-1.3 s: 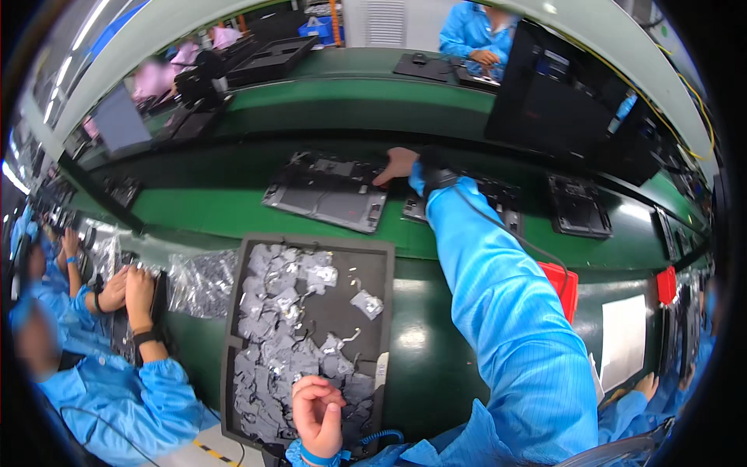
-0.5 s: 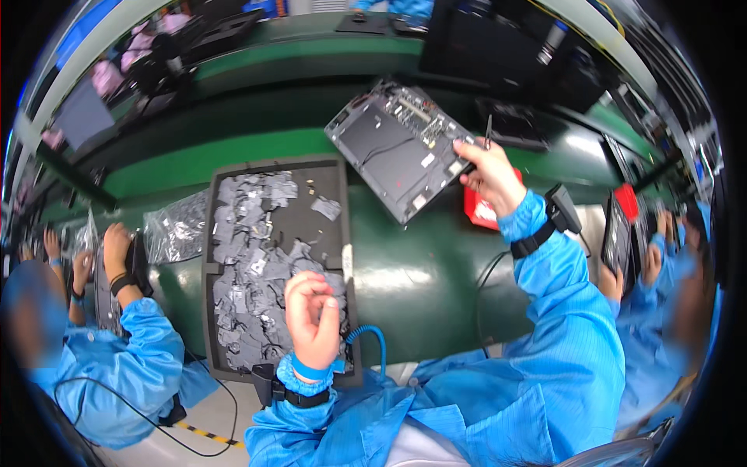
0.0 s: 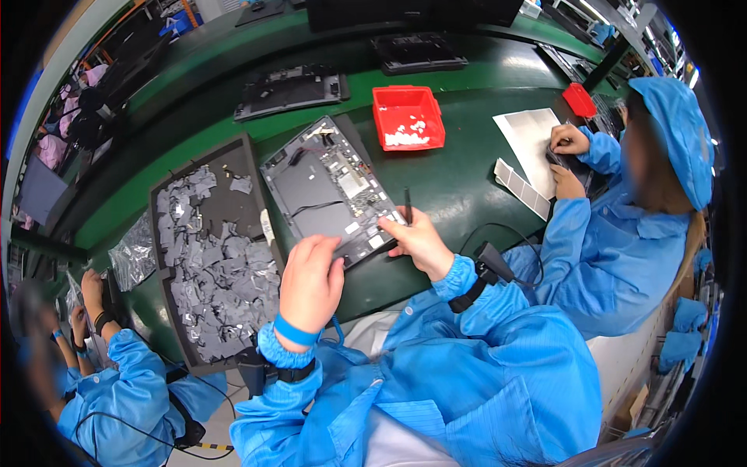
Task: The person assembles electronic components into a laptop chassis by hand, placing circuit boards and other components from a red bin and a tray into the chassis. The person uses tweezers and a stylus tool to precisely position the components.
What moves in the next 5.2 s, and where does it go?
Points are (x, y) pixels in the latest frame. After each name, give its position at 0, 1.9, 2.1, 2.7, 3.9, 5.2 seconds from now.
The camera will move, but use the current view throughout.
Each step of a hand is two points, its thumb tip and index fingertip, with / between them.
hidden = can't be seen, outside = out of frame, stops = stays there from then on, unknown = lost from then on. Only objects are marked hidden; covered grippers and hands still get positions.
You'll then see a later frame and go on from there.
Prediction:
open grey laptop chassis: (329, 193) (327, 206) (329, 205) (331, 213) stops
black tweezers: (409, 208) (445, 95) (455, 159) (411, 230) (414, 235) (423, 215)
left hand: (331, 260)/(333, 241) (372, 240)/(372, 234) (365, 242)/(369, 232) (364, 242)/(366, 235) (378, 264)/(383, 246) (295, 243)/(312, 223)
right hand: (379, 218)/(383, 215) (432, 105)/(438, 107) (434, 156)/(435, 160) (391, 239)/(395, 228) (390, 242)/(398, 231) (399, 223)/(406, 213)

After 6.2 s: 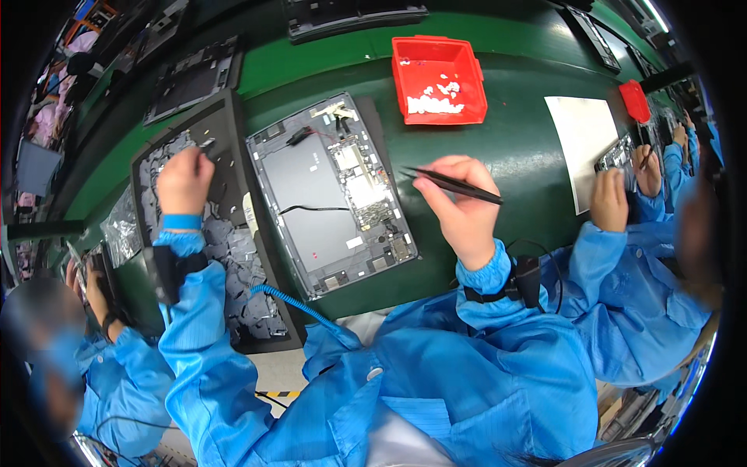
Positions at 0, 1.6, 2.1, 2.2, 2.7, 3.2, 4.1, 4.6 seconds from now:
black tweezers: (453, 184) (414, 155) (413, 159) (412, 159) (407, 163) (403, 167) (401, 169) (385, 193)
small grey plate with cable: (204, 148) (326, 118) (329, 119) (329, 119) (327, 117) (331, 124) (333, 125) (322, 126)
left hand: (201, 156)/(196, 150) (321, 127)/(323, 111) (332, 130)/(312, 111) (332, 130)/(311, 111) (328, 131)/(321, 105) (342, 140)/(333, 120) (347, 145)/(335, 112) (272, 167)/(261, 150)
right hand: (417, 185)/(435, 173) (387, 151)/(397, 153) (383, 150)/(395, 154) (382, 151)/(394, 155) (378, 153)/(390, 156) (375, 160)/(391, 159) (376, 159)/(394, 157) (376, 213)/(388, 206)

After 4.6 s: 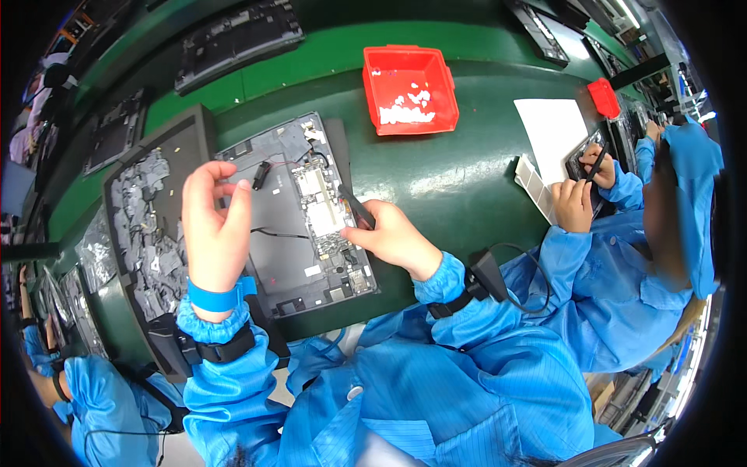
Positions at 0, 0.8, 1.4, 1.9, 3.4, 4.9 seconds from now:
open grey laptop chassis: (298, 216) (455, 33) (405, 16) (271, 48) (214, 79) (214, 79)
open grey laptop chassis: (239, 44) (223, 49) (203, 42) (136, 136) (297, 201) (299, 199)
black tweezers: (357, 207) (545, 34) outside hidden (391, 182) (421, 75)
left hand: (243, 186)/(231, 169) (248, 73)/(238, 72) (193, 44)/(198, 52) (97, 177)/(107, 150) (346, 237)/(356, 220) (347, 241)/(349, 237)
right hand: (349, 228)/(361, 219) (527, 43)/(523, 49) outside/(461, 4) (279, 6)/(287, 3) (373, 186)/(373, 176) (438, 92)/(442, 87)

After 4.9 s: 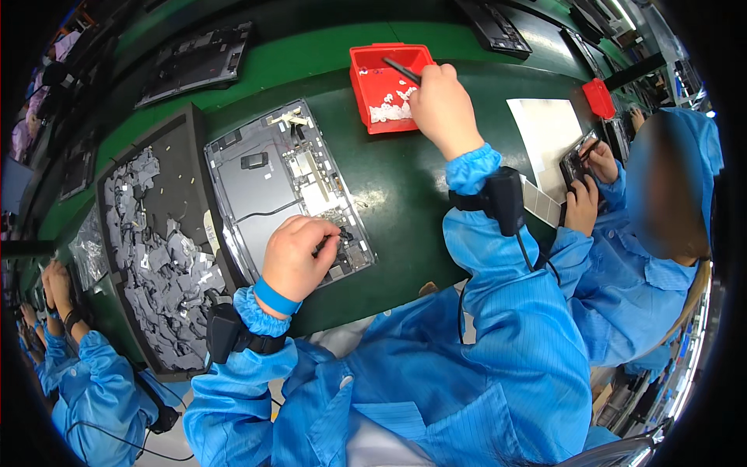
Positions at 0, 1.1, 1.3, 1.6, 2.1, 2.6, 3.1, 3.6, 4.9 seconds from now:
black tweezers: (405, 72) (386, 235) (385, 238) (383, 243) (388, 237) (413, 232) (415, 229) (396, 228) (402, 223)
left hand: (331, 238)/(333, 233) (331, 258)/(339, 248) (335, 266)/(340, 249) (343, 278)/(344, 254) (341, 271)/(345, 258) (337, 273)/(345, 256) (289, 263)/(310, 252) (151, 217)/(146, 202) (149, 266)/(144, 251)
right hand: (422, 89)/(426, 83) (364, 243)/(373, 232) (363, 245)/(373, 232) (360, 247)/(371, 234) (368, 241)/(377, 231) (383, 236)/(398, 225) (386, 233)/(401, 221) (381, 233)/(389, 221) (388, 225)/(395, 215)

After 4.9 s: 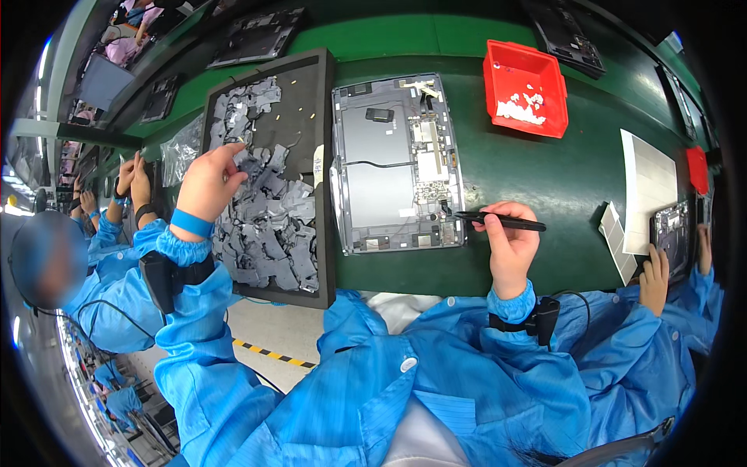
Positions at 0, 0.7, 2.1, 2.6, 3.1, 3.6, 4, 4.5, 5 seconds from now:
black tweezers: (500, 221) (473, 151) (482, 145) (483, 144) (484, 145) (476, 153) (469, 156) (507, 169) (470, 213)
small grey plate with cable: (243, 158) (408, 77) (406, 91) (409, 95) (409, 95) (407, 97) (406, 101) (412, 100) hidden
left hand: (242, 181)/(242, 166) (397, 84)/(402, 78) (413, 101)/(406, 83) (416, 104)/(405, 84) (416, 106)/(408, 83) (415, 108)/(401, 89) (424, 118)/(402, 90) (425, 119)/(408, 82) (364, 90)/(343, 64)
right hand: (487, 218)/(496, 210) (451, 147)/(462, 138) (468, 138)/(472, 138) (464, 136)/(473, 136) (465, 134)/(473, 135) (452, 141)/(465, 143) (447, 143)/(458, 143) (481, 146)/(492, 143) (439, 223)/(447, 208)

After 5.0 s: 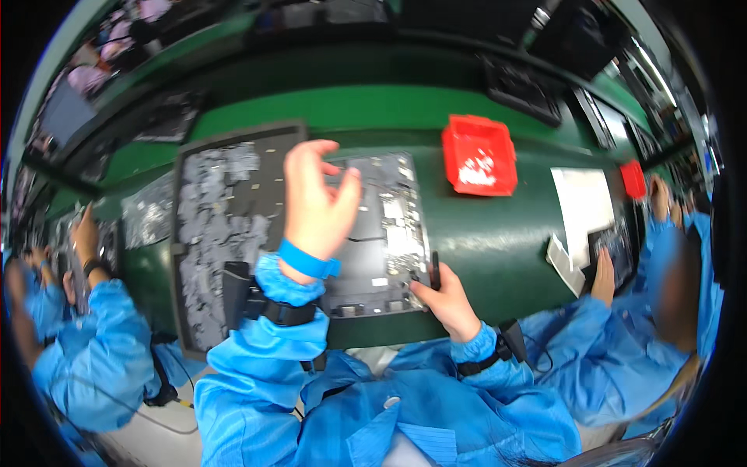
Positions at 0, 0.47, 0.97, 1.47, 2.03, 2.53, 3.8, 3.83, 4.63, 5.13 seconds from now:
open grey laptop chassis: (364, 237) (398, 201) (311, 75) (292, 83) (292, 83) (292, 83) (296, 80) (295, 79) (298, 78) (276, 80)
open grey laptop chassis: (523, 91) (523, 91) (523, 91) (489, 79) (500, 75) (493, 101) (366, 245) (367, 244) (365, 241) (366, 238)
black tweezers: (435, 271) (508, 214) hidden hidden hidden hidden hidden hidden hidden (328, 22)
left hand: (351, 173)/(332, 145) (291, 223)/(275, 201) (291, 256)/(283, 231) (280, 253)/(268, 230) (292, 232)/(284, 200) (368, 195)/(368, 176) (345, 252)/(318, 223) (345, 252)/(318, 223) (352, 258)/(321, 227) (345, 255)/(311, 217)
right hand: (411, 283)/(414, 268) (473, 229)/(473, 201) (343, 58)/(344, 53) (516, 96)/(524, 98) (540, 90)/(545, 102) (515, 162)/(516, 152) (351, 80)/(352, 81) (348, 79)/(350, 82) (341, 57)/(345, 52) (320, 35)/(329, 34)

